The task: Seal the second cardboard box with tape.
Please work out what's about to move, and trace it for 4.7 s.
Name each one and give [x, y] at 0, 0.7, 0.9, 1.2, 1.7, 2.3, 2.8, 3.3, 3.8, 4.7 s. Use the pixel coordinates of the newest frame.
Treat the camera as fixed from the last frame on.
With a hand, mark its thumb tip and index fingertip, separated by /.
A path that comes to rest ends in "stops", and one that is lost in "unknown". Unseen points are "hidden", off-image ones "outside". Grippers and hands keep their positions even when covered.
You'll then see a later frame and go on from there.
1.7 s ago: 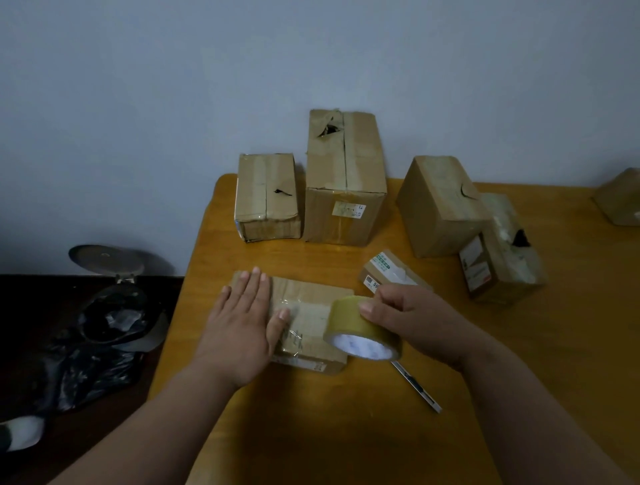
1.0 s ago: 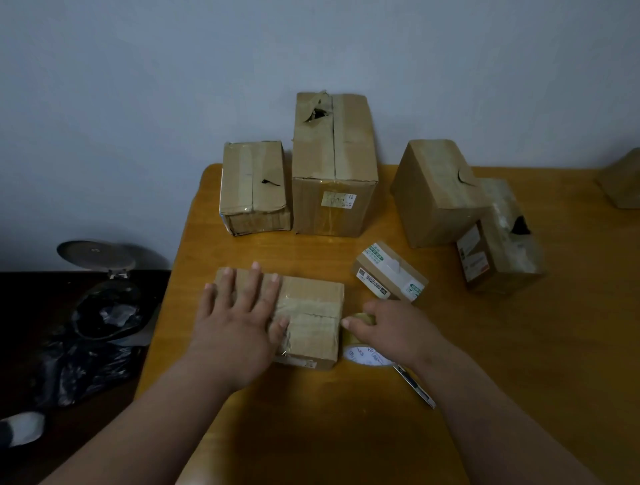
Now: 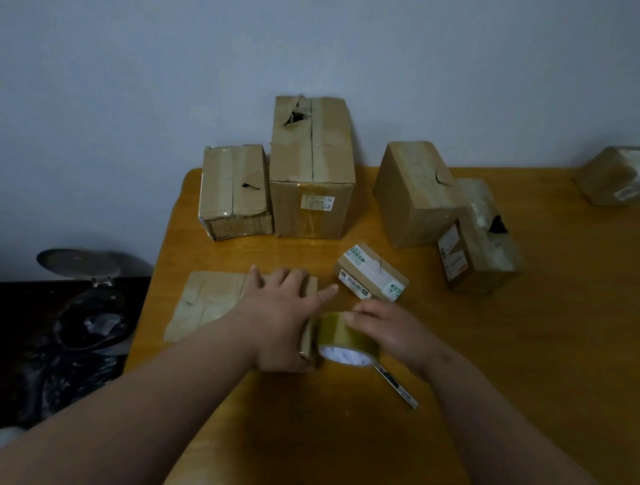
medium cardboard box with shipping label: [245, 320] [287, 345] [276, 346] [267, 356] [285, 359] [269, 356] [262, 356] [233, 349] [270, 359] [251, 343]
roll of yellowish packing tape: [348, 339] [383, 296] [363, 326] [344, 336] [293, 305] [319, 328] [350, 347] [338, 333] [261, 303] [330, 336]
left hand: [322, 364]/[342, 276] [267, 380]/[245, 267] [249, 392]/[235, 274] [294, 394]/[311, 271] [257, 385]/[262, 278] [217, 421]/[212, 305] [209, 413]/[203, 294] [280, 392]/[270, 281] [253, 403]/[222, 267] [254, 409]/[249, 294]
right hand: [341, 315]/[349, 330] [349, 271]/[376, 276] [331, 301]/[353, 302] [311, 324]/[336, 325] [305, 281]/[308, 296] [288, 307]/[312, 308] [320, 330]/[348, 335] [316, 309]/[330, 323] [256, 279]/[272, 292] [300, 318]/[320, 325]

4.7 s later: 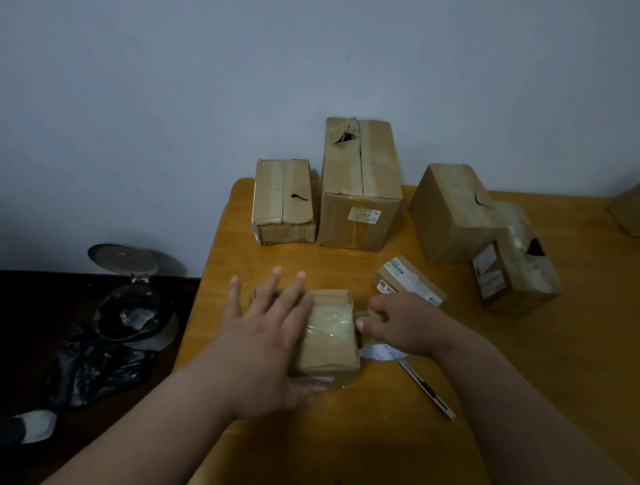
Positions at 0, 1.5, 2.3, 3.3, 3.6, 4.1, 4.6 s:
medium cardboard box with shipping label: [308, 338] [330, 364] [351, 396] stops
roll of yellowish packing tape: [382, 337] [377, 344] [373, 342] [375, 332] [377, 317] [381, 311] [375, 308]
slim utility knife: [427, 388] [427, 388] [427, 388] [427, 388] [427, 388] [419, 380] [448, 356]
left hand: [318, 395]/[319, 290] [302, 400]/[263, 299] [333, 346]/[366, 334] [356, 348]/[371, 342] [353, 344]/[360, 338] [363, 347]/[362, 339] [359, 348]/[359, 338]
right hand: [353, 318]/[373, 326] [352, 320]/[375, 329] [362, 318]/[375, 332] [358, 322]/[377, 325] [430, 277]/[420, 271] [425, 381]/[425, 379] [453, 367]/[443, 370]

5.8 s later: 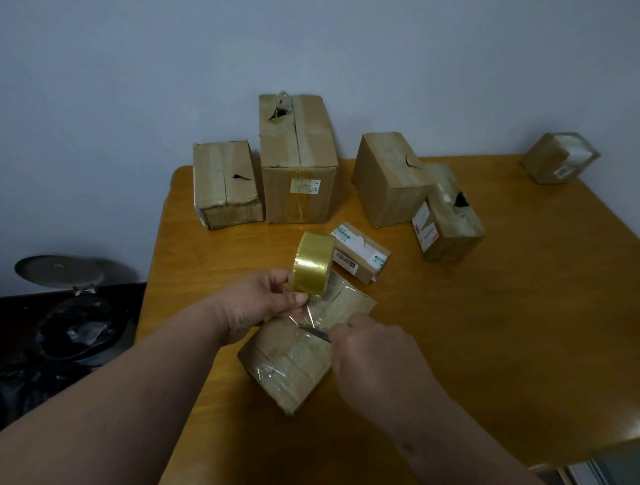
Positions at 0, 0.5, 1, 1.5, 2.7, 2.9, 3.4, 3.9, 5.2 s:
medium cardboard box with shipping label: [304, 346] [304, 346] [304, 346] [314, 342] [311, 340] [309, 338] [308, 341] [308, 340] [330, 338]
roll of yellowish packing tape: [313, 264] [315, 265] [310, 264] [290, 251] [215, 337] [235, 347] [226, 343] [227, 343] [222, 338]
slim utility knife: [317, 333] [337, 338] [362, 315] [340, 288] [348, 290] [346, 289] [348, 290] [349, 289] [389, 323]
left hand: [305, 301]/[312, 294] [309, 303]/[315, 294] [311, 298]/[316, 290] [289, 284]/[291, 274] [229, 372]/[214, 356] [224, 368]/[213, 362] [227, 371]/[216, 359] [220, 370]/[202, 352] [304, 320]/[302, 293]
right hand: [335, 343]/[329, 342] [353, 334]/[348, 335] [365, 329]/[365, 334] [298, 341]/[348, 292] [319, 319]/[346, 297] [318, 319]/[344, 298] [319, 322]/[348, 302] [319, 320]/[347, 300] [385, 340]/[383, 316]

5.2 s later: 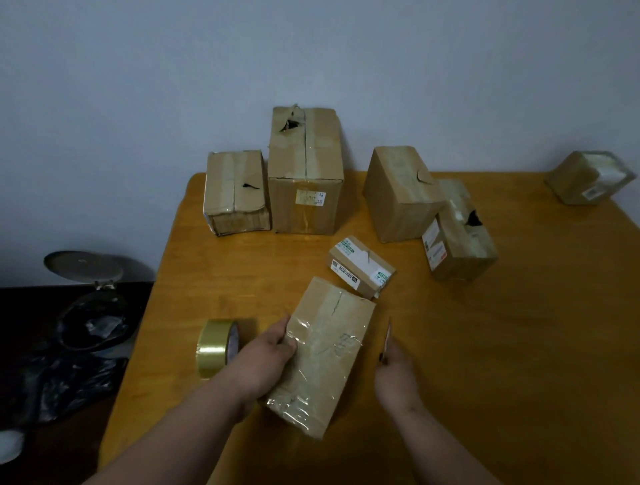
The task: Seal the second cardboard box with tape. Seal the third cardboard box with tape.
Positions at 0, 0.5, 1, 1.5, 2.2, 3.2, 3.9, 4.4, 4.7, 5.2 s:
medium cardboard box with shipping label: [320, 355] [316, 364] [291, 368] [308, 348] [505, 328] [589, 270] [598, 219] stops
slim utility knife: [386, 343] hidden hidden hidden [373, 347] stops
left hand: [295, 334]/[296, 306] [334, 347]/[328, 309] [274, 359]/[222, 353] [257, 352]/[274, 348] [541, 287]/[495, 263] outside/[627, 256] outside/[610, 215] [508, 282]/[474, 270] [389, 325]/[359, 312] [323, 322]/[308, 315]
right hand: [380, 361]/[382, 336] [329, 310]/[332, 276] [319, 332]/[343, 299] [365, 330]/[355, 317] [637, 357]/[618, 354] outside outside [518, 313]/[518, 310] [423, 349]/[418, 346] [361, 291]/[387, 253]

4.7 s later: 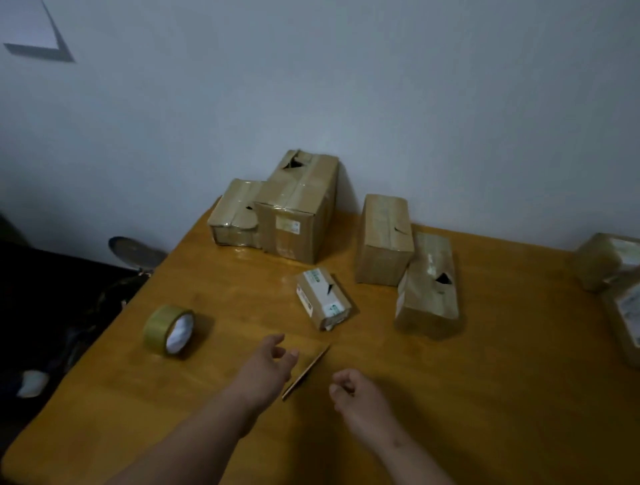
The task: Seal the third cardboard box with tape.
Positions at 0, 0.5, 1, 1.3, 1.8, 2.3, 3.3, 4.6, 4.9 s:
roll of yellowish packing tape: [169, 331] [169, 331] [169, 331] [169, 331] [169, 331] [169, 331] [169, 331] [174, 330] [201, 318]
small cardboard box with white and green tape: [323, 298] [319, 296] [266, 331] [229, 411] [218, 438] [215, 435] [213, 428] stops
left hand: [294, 343]/[282, 328] [255, 331]/[251, 324] [245, 320]/[235, 290] [218, 405]/[223, 359] [210, 424]/[212, 390] [212, 422]/[210, 399] [136, 368]/[136, 348] [158, 341]/[160, 339] [172, 338]/[167, 327]
right hand: [330, 381]/[329, 378] [308, 317]/[348, 290] [266, 364]/[291, 316] [238, 447]/[246, 375] [219, 419]/[245, 404] [220, 416]/[243, 406] [184, 339]/[186, 313] [177, 331]/[166, 305] [187, 324]/[203, 297]

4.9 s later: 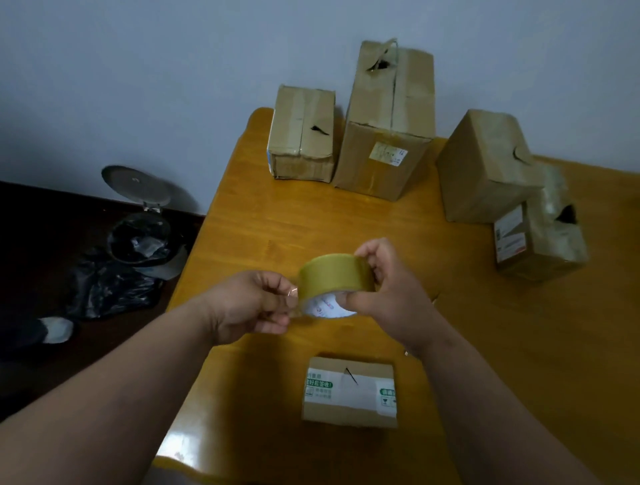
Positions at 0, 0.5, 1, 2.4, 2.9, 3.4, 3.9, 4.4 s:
roll of yellowish packing tape: [336, 286] [381, 342] [419, 362] [435, 408] [431, 407] hidden hidden hidden
left hand: [294, 307]/[292, 298] [319, 340]/[319, 335] [311, 326]/[313, 327] [323, 356]/[311, 364] [323, 358]/[313, 366] [319, 357]/[318, 362] [336, 363]/[319, 359] [328, 374]/[310, 377]
right hand: [336, 298]/[351, 264] [390, 315]/[391, 338] [406, 336]/[424, 354] [404, 368]/[430, 388] [399, 364]/[429, 385] [380, 369]/[420, 387] [373, 371]/[416, 384] [371, 370]/[416, 384]

